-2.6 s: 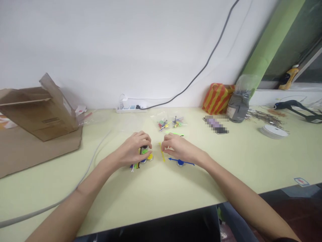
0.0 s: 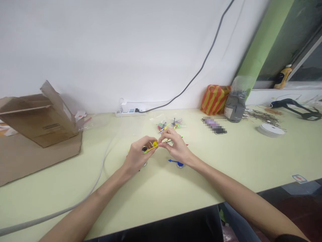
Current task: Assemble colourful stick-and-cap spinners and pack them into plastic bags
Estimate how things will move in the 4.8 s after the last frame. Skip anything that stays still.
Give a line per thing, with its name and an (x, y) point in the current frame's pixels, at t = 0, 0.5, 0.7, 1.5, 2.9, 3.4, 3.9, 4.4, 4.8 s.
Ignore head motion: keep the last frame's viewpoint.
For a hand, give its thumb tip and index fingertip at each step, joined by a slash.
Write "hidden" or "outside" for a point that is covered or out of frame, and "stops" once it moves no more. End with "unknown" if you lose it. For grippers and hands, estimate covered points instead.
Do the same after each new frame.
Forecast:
yellow spinner cap: (155, 144) (156, 143) (155, 143) (156, 146) hidden hidden hidden hidden (185, 134)
yellow arrow stick: (151, 148) (155, 143) (155, 144) (154, 149) hidden hidden hidden (187, 134) (187, 134)
left hand: (157, 147)/(158, 145) (155, 146)/(159, 143) (155, 146)/(158, 143) (156, 149)/(158, 142) (144, 141)/(154, 135) (151, 148)/(158, 149) (135, 140)/(144, 133) (141, 143)/(149, 139) (141, 143)/(150, 140)
right hand: (158, 142)/(159, 145) (160, 141)/(159, 143) (160, 141)/(159, 141) (160, 146)/(158, 141) (173, 128)/(166, 122) (170, 127)/(171, 122) (166, 130)/(168, 122) (165, 130)/(169, 116) (166, 131)/(167, 118)

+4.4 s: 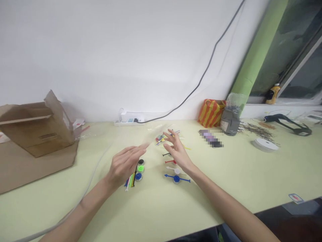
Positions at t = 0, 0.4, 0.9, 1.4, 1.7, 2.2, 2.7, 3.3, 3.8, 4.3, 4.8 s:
yellow spinner cap: hidden (183, 147) (183, 147) (183, 147) (183, 147) (183, 147) (183, 147) (183, 147) (182, 144) (186, 138) (160, 151)
yellow arrow stick: (187, 148) (187, 148) (187, 148) (187, 148) (187, 148) (187, 148) (187, 148) (187, 148) (182, 144) (184, 138) (160, 151)
clear plastic bag: (155, 136) (155, 139) (153, 139) (150, 141) (149, 143) (145, 153) (152, 152) (153, 159) (143, 144) (147, 144) (151, 143)
left hand: (138, 156)/(147, 153) (139, 156)/(148, 154) (140, 153)/(142, 146) (135, 151)/(136, 148) (135, 151)/(136, 149) (134, 147)/(138, 145) (139, 149)/(139, 133) (142, 161)/(159, 148) (136, 150)/(137, 132) (137, 151)/(140, 133) (137, 152)/(141, 133)
right hand: (163, 144)/(167, 129) (164, 144)/(166, 131) (164, 148)/(163, 136) (163, 152)/(161, 140) (162, 148)/(160, 147) (157, 164)/(149, 156) (157, 164)/(146, 152) (152, 176)/(142, 172) (182, 143)/(180, 143) (186, 140)/(186, 140) (164, 152)/(163, 152)

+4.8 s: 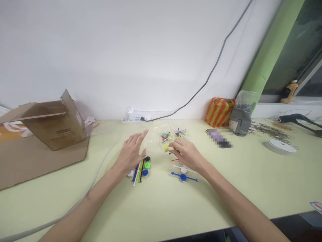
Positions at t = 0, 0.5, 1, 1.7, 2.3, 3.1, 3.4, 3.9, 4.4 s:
yellow spinner cap: (167, 148) (160, 153) (165, 148) (161, 151) (163, 152) (162, 148) (159, 147) (153, 146) (149, 145)
yellow arrow stick: (167, 148) (160, 153) (165, 148) (160, 151) (163, 152) (162, 148) (159, 147) (153, 146) (149, 145)
clear plastic bag: (157, 140) (159, 146) (162, 149) (161, 152) (161, 151) (160, 152) (158, 153) (158, 149) (146, 135)
left hand: (144, 148)/(148, 130) (151, 152)/(166, 142) (151, 150)/(161, 144) (156, 154)/(156, 157) (151, 153)/(156, 153) (154, 157)/(157, 159) (150, 157)/(154, 158) (159, 154)/(158, 137) (153, 146)/(146, 133)
right hand: (171, 149)/(170, 150) (163, 153)/(162, 154) (172, 146)/(169, 149) (167, 148)/(168, 150) (174, 148)/(166, 152) (171, 148)/(168, 150) (160, 158)/(160, 158) (170, 149)/(162, 145) (185, 146)/(184, 148)

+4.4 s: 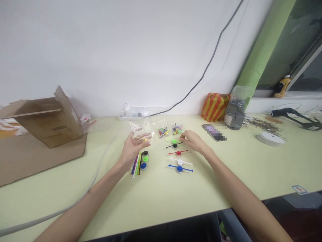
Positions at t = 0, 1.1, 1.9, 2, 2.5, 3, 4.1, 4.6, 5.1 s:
yellow spinner cap: (145, 140) (153, 157) (151, 163) (152, 164) (160, 155) (148, 142) hidden hidden (156, 162)
yellow arrow stick: (145, 140) (153, 156) (151, 162) (152, 163) (160, 155) (147, 141) hidden hidden (157, 158)
clear plastic bag: (142, 131) (162, 146) (158, 155) (158, 156) (161, 145) (148, 133) (161, 149) (163, 152) (164, 154)
green spinner: (174, 142) (180, 125) (168, 148) (167, 151) (166, 152) (149, 137) (160, 158) (163, 163) (165, 162)
black spinner: (175, 145) (175, 145) (175, 145) (175, 145) (175, 145) (175, 145) (169, 146) (167, 149) (167, 139)
left hand: (150, 141)/(143, 129) (160, 161)/(161, 140) (156, 147)/(161, 143) (156, 147)/(161, 144) (161, 163)/(165, 142) (154, 144)/(151, 133) (160, 160)/(161, 146) (161, 158)/(164, 151) (158, 151)/(165, 153)
right hand: (181, 140)/(181, 142) (194, 123)/(186, 125) (175, 135)/(169, 142) (172, 137)/(165, 143) (172, 139)/(167, 140) (180, 144)/(177, 144) (174, 135)/(175, 135) (169, 136)/(171, 137) (175, 131)/(176, 132)

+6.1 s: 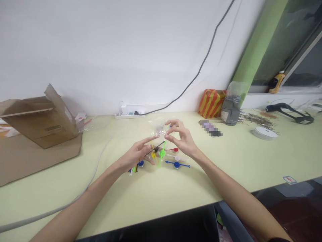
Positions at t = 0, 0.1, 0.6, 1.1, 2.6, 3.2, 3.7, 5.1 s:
yellow spinner cap: (153, 155) (156, 158) (145, 139) hidden hidden hidden hidden (148, 143)
yellow arrow stick: (153, 153) (155, 156) (144, 139) hidden hidden (150, 152) (150, 153) (148, 143)
clear plastic bag: (158, 143) (159, 144) (146, 130) (146, 131) (160, 154) (156, 155) (156, 156) (148, 134)
green spinner: (163, 153) (164, 155) (149, 135) (151, 140) (160, 164) (157, 162) (157, 163) (153, 139)
black spinner: (156, 149) (157, 152) (144, 134) (145, 137) (157, 157) (154, 155) (154, 156) (147, 139)
red spinner: (176, 149) (176, 149) (175, 152) (170, 145) (164, 137) (160, 142) (161, 143) (142, 134)
left hand: (154, 147)/(160, 137) (159, 160)/(163, 140) (151, 142)/(147, 131) (150, 142)/(147, 132) (157, 166)/(162, 143) (157, 163)/(162, 145) (157, 164)/(163, 144) (153, 147)/(151, 131)
right hand: (164, 137)/(165, 138) (163, 137)/(165, 138) (176, 150)/(177, 150) (173, 143)/(174, 147) (168, 130)/(172, 131) (167, 131)/(163, 132) (165, 138)/(165, 140) (170, 161)/(170, 158)

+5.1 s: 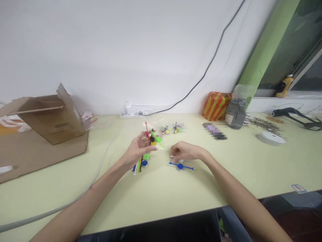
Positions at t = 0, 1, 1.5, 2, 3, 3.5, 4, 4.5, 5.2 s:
yellow spinner cap: (153, 143) (154, 168) (152, 171) hidden hidden hidden hidden (152, 164) (152, 165)
yellow arrow stick: (153, 143) (154, 165) (152, 170) hidden hidden hidden hidden (152, 164) (152, 165)
clear plastic bag: (153, 134) (161, 159) (159, 162) (162, 144) (161, 141) (155, 134) (155, 144) (159, 151) (160, 155)
green spinner: (158, 139) (160, 169) (160, 173) (164, 157) (163, 152) (160, 143) (160, 151) (161, 164) (161, 165)
black spinner: (152, 138) (162, 158) (161, 155) (160, 152) (159, 146) (155, 142) (156, 146) (159, 158) (159, 158)
red spinner: (147, 134) (159, 155) (159, 157) (161, 147) (155, 145) (151, 142) hidden hidden hidden
white spinner: (180, 160) (163, 144) (159, 150) (155, 144) (150, 143) (147, 139) (148, 144) (151, 150) (151, 151)
blue spinner: (180, 166) (180, 166) (180, 166) (180, 166) (180, 166) (180, 152) (179, 139) (171, 130) (169, 141)
left hand: (158, 147)/(155, 131) (163, 163)/(168, 146) (163, 164)/(169, 148) (162, 157)/(165, 140) (161, 151)/(162, 142) (157, 146)/(155, 136) (160, 146)/(160, 139) (162, 155)/(164, 146) (162, 155)/(163, 143)
right hand: (174, 162)/(174, 159) (174, 137)/(171, 142) (165, 144)/(167, 146) (173, 134)/(172, 127) (182, 128)/(181, 123) (175, 165)/(177, 163) (180, 128)/(181, 133) (182, 125)/(182, 129) (175, 130)/(174, 134)

